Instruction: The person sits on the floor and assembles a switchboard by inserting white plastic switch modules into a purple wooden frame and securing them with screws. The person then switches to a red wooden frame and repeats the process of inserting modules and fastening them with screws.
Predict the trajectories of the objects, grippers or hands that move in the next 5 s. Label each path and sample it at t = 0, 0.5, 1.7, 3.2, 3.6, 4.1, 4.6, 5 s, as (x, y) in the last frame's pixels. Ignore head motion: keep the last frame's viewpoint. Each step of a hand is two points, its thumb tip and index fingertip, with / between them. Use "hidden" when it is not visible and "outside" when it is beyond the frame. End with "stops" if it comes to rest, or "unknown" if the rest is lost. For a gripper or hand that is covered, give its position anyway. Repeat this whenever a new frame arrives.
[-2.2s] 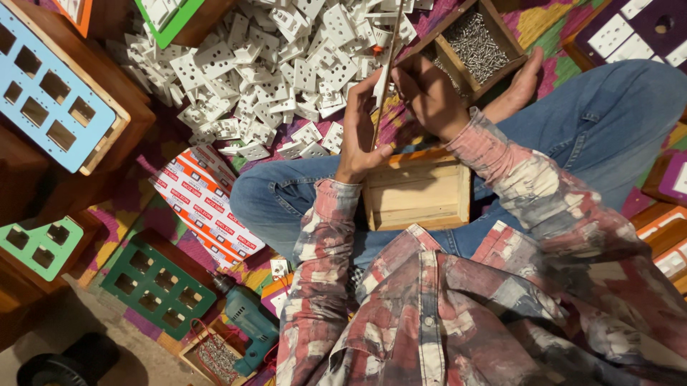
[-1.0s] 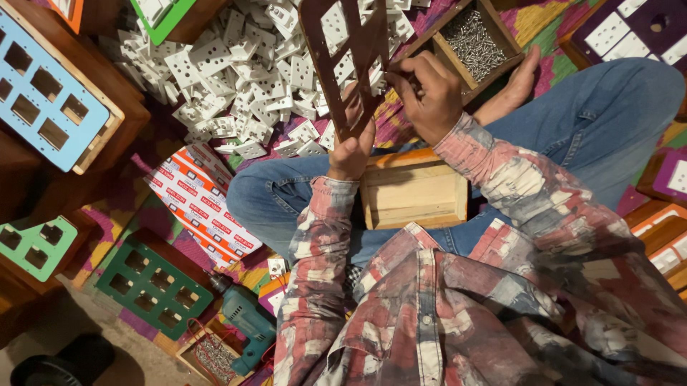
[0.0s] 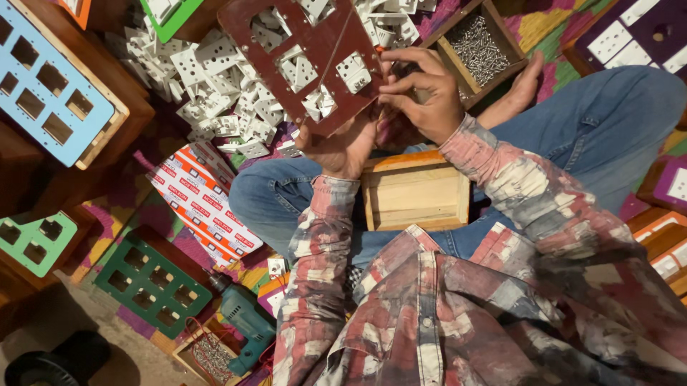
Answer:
left hand: (300, 130)/(336, 74) (300, 130)/(342, 71) (306, 133)/(347, 77) (303, 132)/(344, 71) (303, 134)/(347, 74) (305, 134)/(345, 75) (305, 134)/(347, 81) (306, 135)/(354, 83)

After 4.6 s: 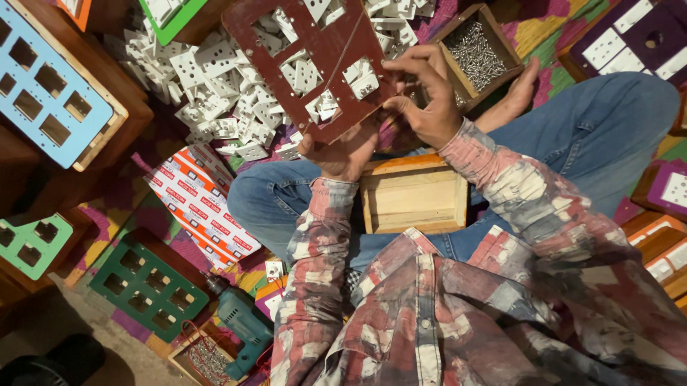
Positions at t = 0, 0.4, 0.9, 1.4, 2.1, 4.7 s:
dark red switchboard faceplate: (309, 57) (310, 58) (346, 38) (346, 33) (400, 32) (338, 63)
white switch module: (365, 85) (365, 86) (382, 69) (380, 62) (372, 84) (355, 111)
left hand: (304, 137)/(346, 85) (305, 138)/(353, 87) (331, 110)/(372, 81) (335, 105)/(373, 65) (406, 123)/(338, 72) (363, 105)/(348, 91)
right hand: (382, 98)/(390, 77) (382, 100)/(389, 78) (401, 84)/(404, 65) (398, 80)/(405, 64) (423, 77)/(420, 61) (463, 44)/(474, 40)

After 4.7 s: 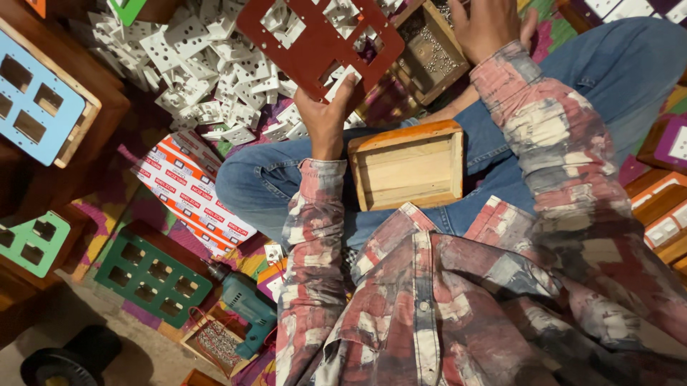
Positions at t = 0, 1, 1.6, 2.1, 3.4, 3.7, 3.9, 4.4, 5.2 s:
dark red switchboard faceplate: (320, 32) (330, 37) (334, 36) (350, 42) (345, 39) (343, 36) (344, 33) (347, 37) (378, 28)
white switch module: (342, 84) (353, 91) (355, 90) (360, 94) (358, 97) (357, 96) (357, 95) (358, 96) (393, 65)
left hand: (351, 77)/(334, 63) (360, 88)/(345, 72) (363, 89)/(349, 75) (368, 96)/(352, 73) (366, 104)/(351, 80) (366, 102)/(349, 79) (366, 104)/(350, 78) (368, 103)/(350, 76) (403, 114)/(390, 57)
right hand: (456, 1)/outside (380, 72)/(378, 66) (375, 87)/(374, 77) (381, 86)/(419, 14) (378, 93)/(389, 58) (378, 92)/(391, 58) (378, 91)/(389, 56) (377, 90)/(394, 58) outside/(427, 29)

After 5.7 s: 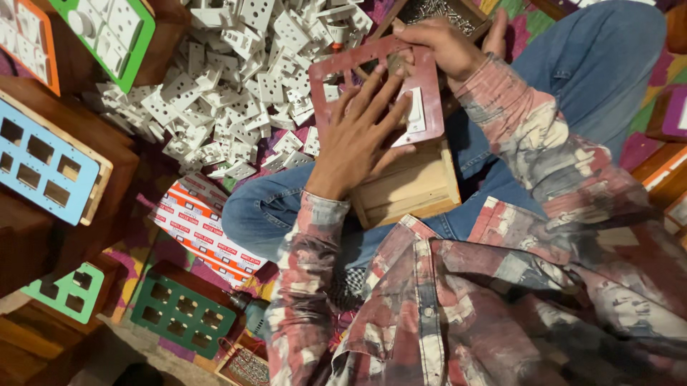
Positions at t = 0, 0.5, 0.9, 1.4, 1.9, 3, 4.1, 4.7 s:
dark red switchboard faceplate: (376, 94) (370, 91) (290, 98) (295, 101) (314, 101) (358, 103) stops
white switch module: (413, 110) (402, 104) (266, 79) (257, 78) (278, 79) (325, 78) (332, 76) (333, 75)
left hand: (416, 148)/(408, 92) (406, 144)/(386, 85) (254, 114)/(269, 75) (234, 115)/(258, 73) (253, 112)/(274, 74) (299, 110)/(320, 84) (306, 110)/(331, 82) (307, 109)/(329, 82)
right hand: (402, 28)/(404, 55) (412, 14)/(387, 27) (399, 54)/(404, 48) (399, 82)/(397, 74) (406, 70)/(405, 67) (346, 74)/(343, 63) stops

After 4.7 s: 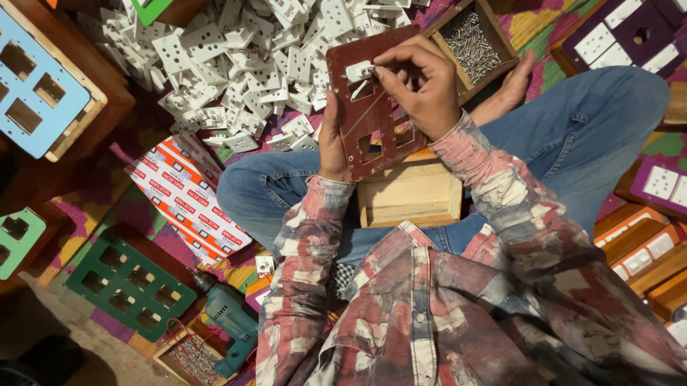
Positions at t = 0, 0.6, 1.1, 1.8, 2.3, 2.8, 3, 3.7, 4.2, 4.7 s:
right hand: (380, 72)/(380, 62) (379, 72)/(382, 64) (378, 69)/(384, 63) (378, 68)/(384, 64) (386, 72)/(390, 67) (383, 74)/(406, 61) (384, 73)/(407, 61) (383, 77)/(400, 62) (372, 102)/(379, 74) (371, 103)/(382, 81)

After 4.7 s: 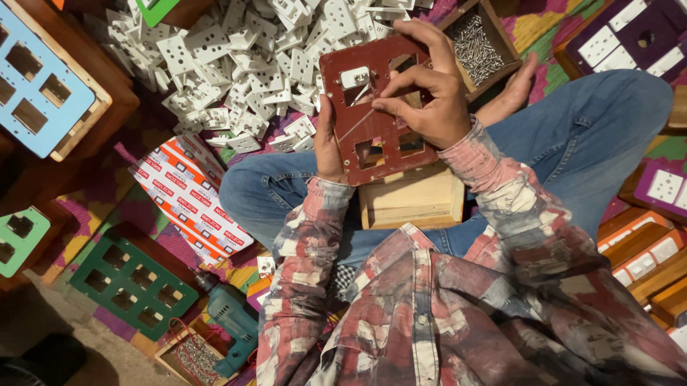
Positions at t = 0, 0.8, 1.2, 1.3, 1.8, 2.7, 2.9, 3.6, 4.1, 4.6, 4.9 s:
dark red switchboard faceplate: (381, 109) (381, 111) (381, 110) (380, 111) (381, 110) (379, 111) (380, 111) (377, 111) (375, 112) (342, 104) (412, 52)
white switch module: (355, 77) (356, 78) (356, 79) (355, 79) (357, 80) (355, 80) (356, 79) (354, 78) (350, 77) (306, 80) (355, 54)
left hand: (319, 102)/(352, 86) (321, 101)/(349, 84) (321, 102)/(347, 84) (321, 101)/(348, 85) (320, 101)/(348, 84) (319, 103)/(344, 86) (320, 102)/(344, 85) (319, 100)/(342, 86) (315, 95)/(348, 77) (262, 111)/(294, 69) (331, 87)/(331, 63)
right hand: (373, 105)/(385, 83) (372, 106)/(386, 78) (374, 107)/(392, 84) (373, 108)/(395, 76) (373, 108)/(386, 80) (372, 110)/(386, 76) (372, 107)/(392, 83) (370, 109)/(387, 73) (366, 121)/(380, 57) (383, 122)/(361, 94) (458, 48)/(447, 45)

